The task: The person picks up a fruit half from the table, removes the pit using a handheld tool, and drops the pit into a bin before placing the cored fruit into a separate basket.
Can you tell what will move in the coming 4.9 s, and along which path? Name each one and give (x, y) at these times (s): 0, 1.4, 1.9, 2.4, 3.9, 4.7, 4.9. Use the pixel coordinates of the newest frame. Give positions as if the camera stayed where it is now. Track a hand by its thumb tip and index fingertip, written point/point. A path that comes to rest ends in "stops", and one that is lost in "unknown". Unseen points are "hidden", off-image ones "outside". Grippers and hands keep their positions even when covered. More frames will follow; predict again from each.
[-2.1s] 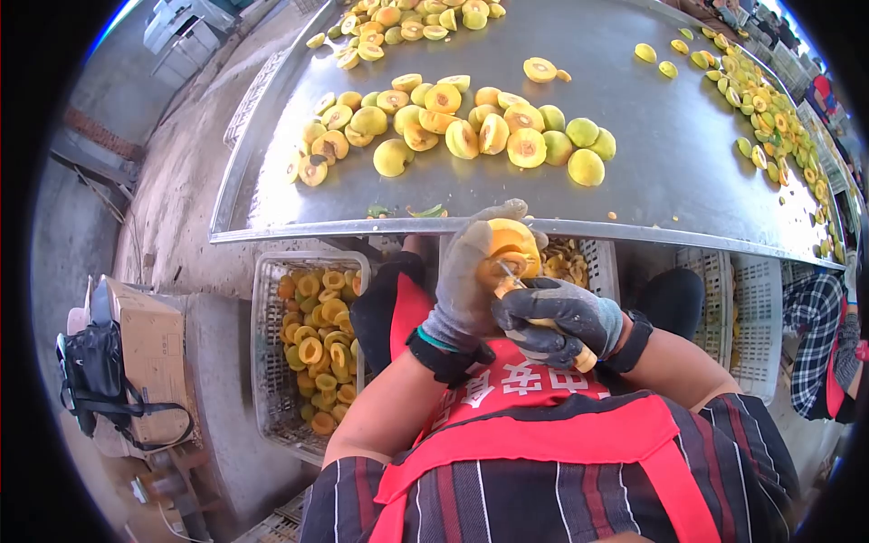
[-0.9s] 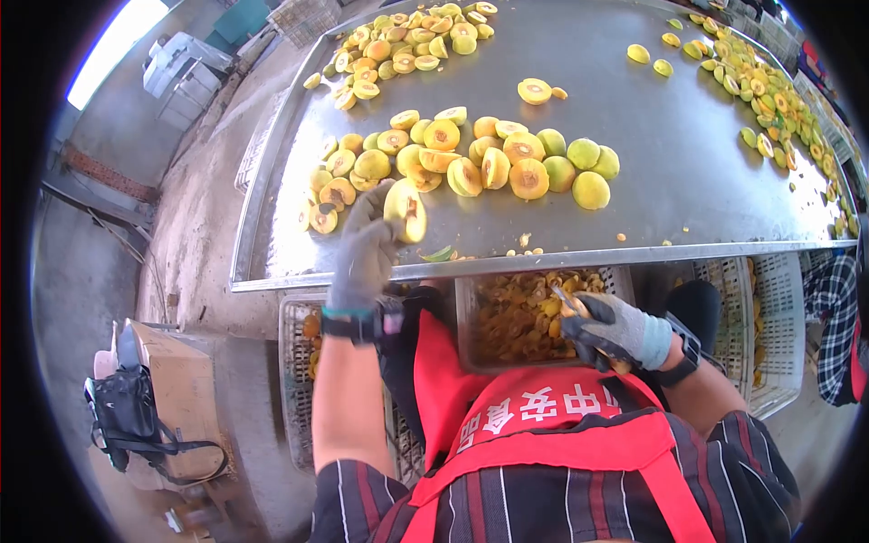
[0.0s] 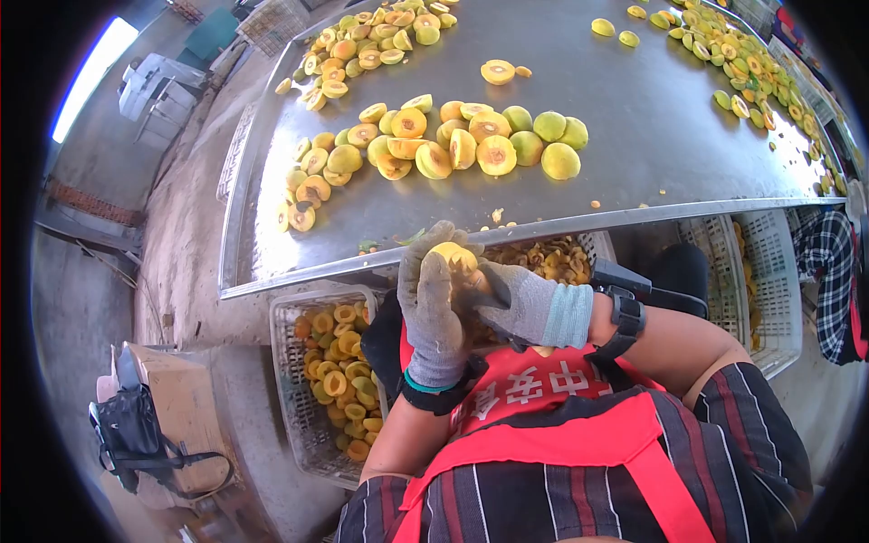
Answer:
wooden-handled pitting tool: (481, 285) (492, 291) (495, 293) (495, 295) (498, 285) (490, 271) (483, 278)
yellow peach half: (451, 263) (471, 273) (481, 283) (485, 276) (472, 269) (443, 278) (452, 281)
left hand: (431, 258)/(440, 229) (457, 248)/(467, 235) (468, 244)/(487, 246) (480, 250)/(494, 243) (428, 241)/(463, 228) (386, 272)/(457, 247) (422, 275)/(460, 252)
right hand: (464, 305)/(456, 284) (490, 314)/(483, 318) (498, 315)/(502, 310) (501, 328)/(505, 335) (501, 314)/(500, 285) (498, 295)/(500, 259) (490, 301)/(495, 268)

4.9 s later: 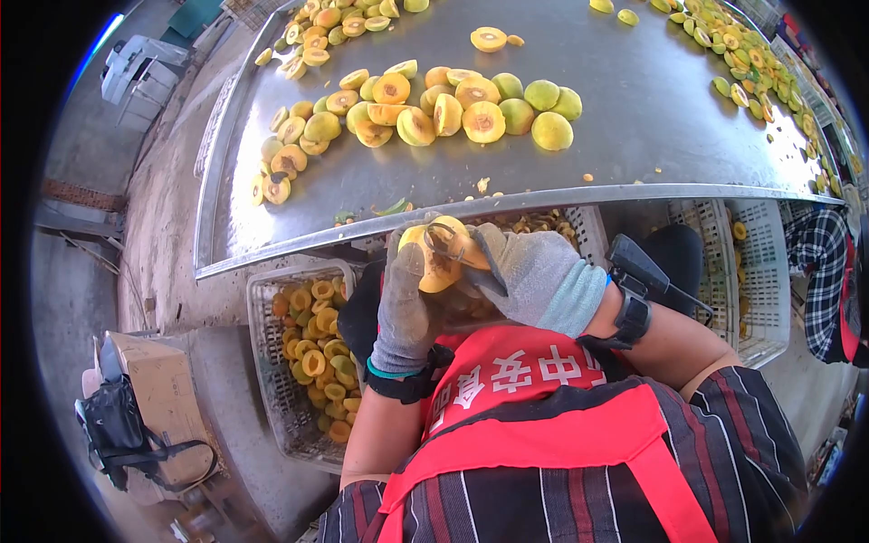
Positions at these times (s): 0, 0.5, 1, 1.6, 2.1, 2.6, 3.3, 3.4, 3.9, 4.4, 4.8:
wooden-handled pitting tool: (467, 251) (473, 279) (464, 265) (471, 276) (487, 284) (506, 300) (499, 284) (504, 287) (490, 275) (483, 274) (480, 275)
yellow peach half: (433, 254) (443, 273) (443, 259) (459, 259) (469, 264) (475, 296) (485, 270) (487, 270) (466, 259) (453, 252) (452, 248)
left hand: (399, 247)/(443, 223) (419, 244)/(441, 246) (419, 232)/(434, 214) (446, 218)/(460, 215) (465, 229)/(473, 218) (493, 264)/(497, 256) (475, 229)/(484, 225) (474, 232)/(480, 224) (442, 219)/(466, 213) (417, 211)/(453, 206) (427, 218)/(442, 201)
right hand: (475, 277)/(480, 241) (487, 299)/(488, 266) (477, 293)/(479, 258) (474, 324)/(459, 302) (498, 326)/(490, 307) (520, 327)/(523, 324) (504, 321)/(500, 316) (513, 319)/(508, 314) (502, 296)/(498, 273) (500, 293)/(499, 265) (485, 317)/(479, 297)

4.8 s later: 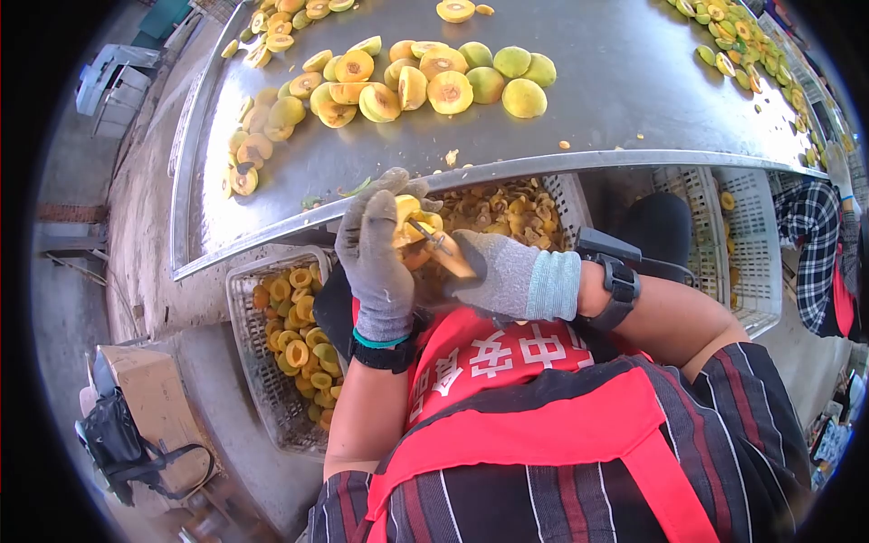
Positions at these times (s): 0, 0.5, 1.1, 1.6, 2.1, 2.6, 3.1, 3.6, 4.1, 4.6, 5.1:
wooden-handled pitting tool: (447, 252) (452, 272) (442, 244) (441, 237) (450, 269) (462, 296) (514, 241) (532, 242) (483, 177) (505, 191) (483, 223)
yellow peach half: (413, 225) (380, 209) (408, 210) (395, 205) (440, 228) (415, 212) (282, 322) hidden hidden hidden hidden
yellow-green peach half: (244, 179) (244, 179) (244, 179) (244, 179) (244, 179) (244, 179) (244, 179) (248, 172) (382, 195) (457, 223) (409, 237)
left hand: (382, 196)/(400, 177) (324, 192)/(356, 165) (380, 189)/(380, 153) (397, 202)/(357, 161) (421, 203)/(425, 170) (349, 178)/(392, 148) (250, 314)/(257, 289) (259, 172)/(241, 164) (388, 187)/(394, 155) (476, 235)/(447, 176) (426, 267)/(423, 196)
right hand: (454, 298)/(447, 276) (459, 289)/(465, 265) (447, 283)/(453, 241) (428, 275)/(439, 239) (449, 303)/(442, 298) (462, 334)/(453, 321) (524, 258)/(528, 242) (535, 263)/(542, 241) (461, 193)/(458, 197) (493, 194)/(467, 194) (483, 253)/(485, 206)

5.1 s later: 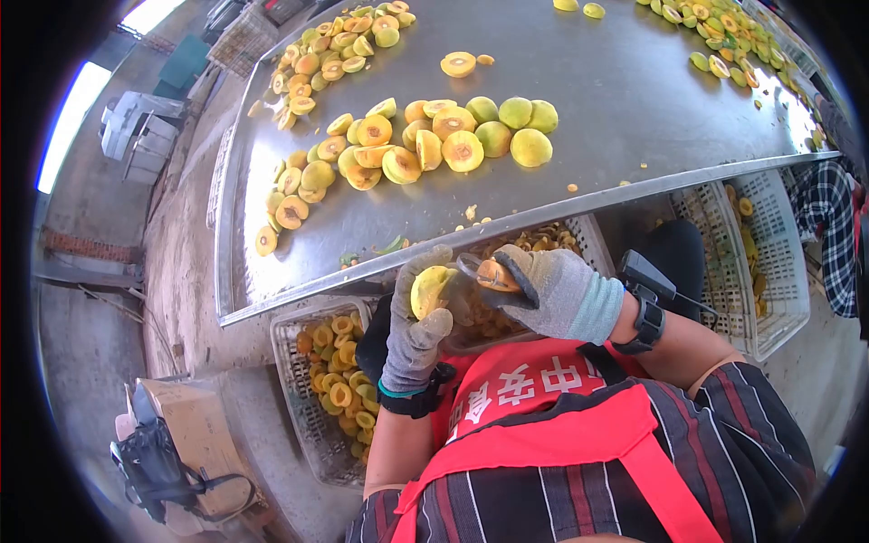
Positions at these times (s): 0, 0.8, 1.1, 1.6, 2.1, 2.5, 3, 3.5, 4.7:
wooden-handled pitting tool: (496, 276) (492, 302) (488, 309) (490, 302) (499, 304) (497, 303) (495, 299) (487, 306) (560, 255)
yellow-green peach half: (433, 292) (444, 297) (459, 288) (457, 284) (468, 281) (473, 275) (482, 275) (478, 281) hidden
left hand: (446, 319)/(443, 255) (452, 294)/(460, 259) (451, 275)/(469, 260) (457, 266)/(466, 249) (483, 264)/(488, 256) (477, 256)/(485, 253) (470, 252)/(481, 248) (460, 254)/(488, 252) (417, 169)/(390, 142)
right hand: (498, 301)/(497, 260) (496, 326)/(499, 296) (497, 331)/(495, 296) (495, 326)/(498, 299) (510, 318)/(515, 296) (500, 341)/(495, 319) (492, 316)/(494, 302) (485, 336)/(502, 340) (546, 279)/(550, 275)

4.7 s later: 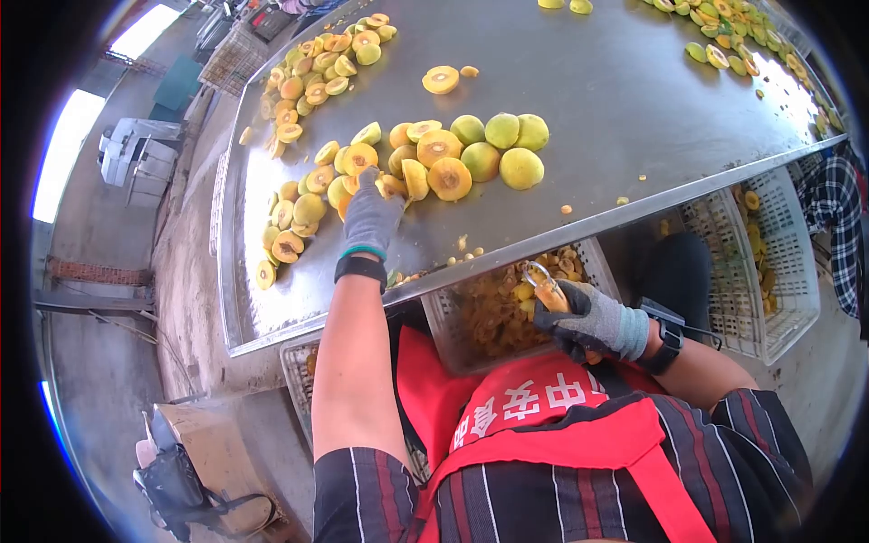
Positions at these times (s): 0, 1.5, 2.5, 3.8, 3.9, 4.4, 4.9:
wooden-handled pitting tool: (550, 295) (478, 350) (480, 347) (525, 301) (534, 301) (548, 310) (489, 307)
yellow peach half: (390, 187) (461, 343) (467, 313) (352, 400) (332, 428) hidden hidden
yellow peach half: (348, 208) (348, 208) (348, 208) (348, 208) (348, 208) (350, 232) (457, 322)
left hand: (404, 201)/(375, 173) (457, 314)/(475, 306) (443, 296)/(458, 274) (370, 401)/(353, 379) (334, 418)/(315, 400) (369, 244)/(351, 226) (457, 311)/(464, 279)
right hand: (535, 323)/(541, 314) (484, 375)/(483, 350) (482, 358)/(496, 374) (515, 323)/(522, 319) (522, 323)/(531, 318) (539, 334)/(548, 325) (490, 330)/(468, 303)

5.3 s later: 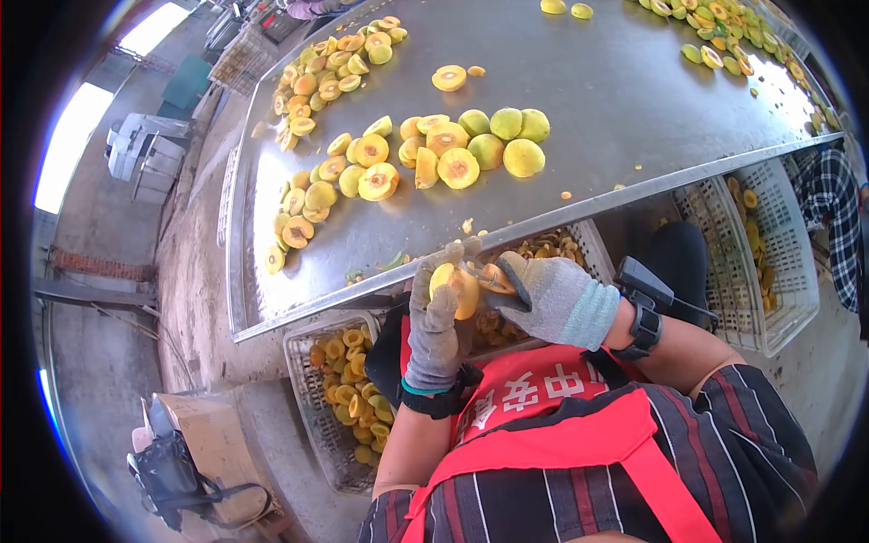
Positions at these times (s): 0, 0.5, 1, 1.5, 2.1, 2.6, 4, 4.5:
wooden-handled pitting tool: (494, 280) (491, 303) (489, 312) (492, 333) (550, 283) (562, 288) (497, 304) (493, 307)
yellow peach half: (454, 291) (463, 297) (475, 295) (489, 305) (356, 362) hidden hidden hidden
yellow-orange peach half: (426, 168) (426, 168) (426, 168) (426, 168) (426, 168) (427, 160) (467, 286) (476, 289)
left hand: (435, 292)/(454, 247) (431, 287)/(461, 257) (454, 270)/(468, 260) (468, 279)/(500, 276) (375, 356)/(369, 348) (444, 167)/(417, 154) (433, 279)/(468, 257) (444, 274)/(470, 259)
right hand: (493, 302)/(503, 267) (492, 326)/(499, 296) (482, 339)/(483, 307) (490, 362)/(508, 363) (545, 306)/(550, 308) (554, 311)/(555, 309) (493, 332)/(486, 286) (507, 341)/(509, 308)

